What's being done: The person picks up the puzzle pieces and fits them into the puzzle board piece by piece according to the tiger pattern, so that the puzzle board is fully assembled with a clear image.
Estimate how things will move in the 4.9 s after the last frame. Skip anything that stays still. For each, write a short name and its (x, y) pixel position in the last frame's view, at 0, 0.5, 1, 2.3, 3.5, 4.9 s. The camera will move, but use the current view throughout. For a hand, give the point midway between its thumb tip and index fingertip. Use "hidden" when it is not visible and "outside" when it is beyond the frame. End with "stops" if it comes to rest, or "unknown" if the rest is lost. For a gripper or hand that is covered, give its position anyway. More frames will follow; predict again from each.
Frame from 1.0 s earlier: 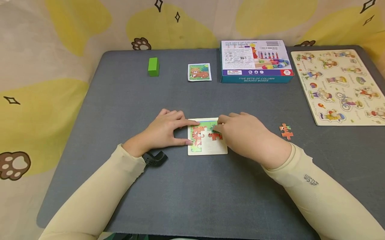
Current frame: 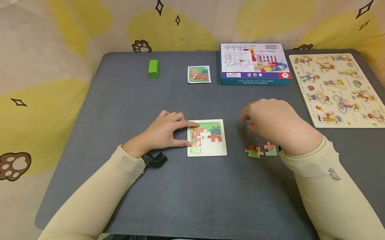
orange and green jigsaw edge piece: (254, 152) (254, 152) (253, 153) (212, 148) (204, 147) (205, 148)
right hand: (244, 128) (244, 141) (255, 158) (213, 149) (206, 157) (263, 155)

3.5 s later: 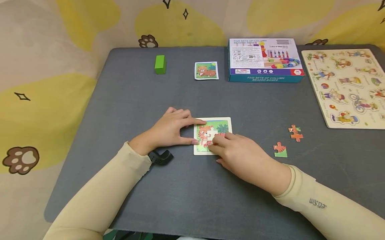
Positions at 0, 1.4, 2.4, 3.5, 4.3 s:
orange and green jigsaw corner piece: (280, 151) (278, 154) (226, 144) (223, 146) (224, 146)
right hand: (212, 155) (272, 156) (224, 144) (226, 150) (292, 131)

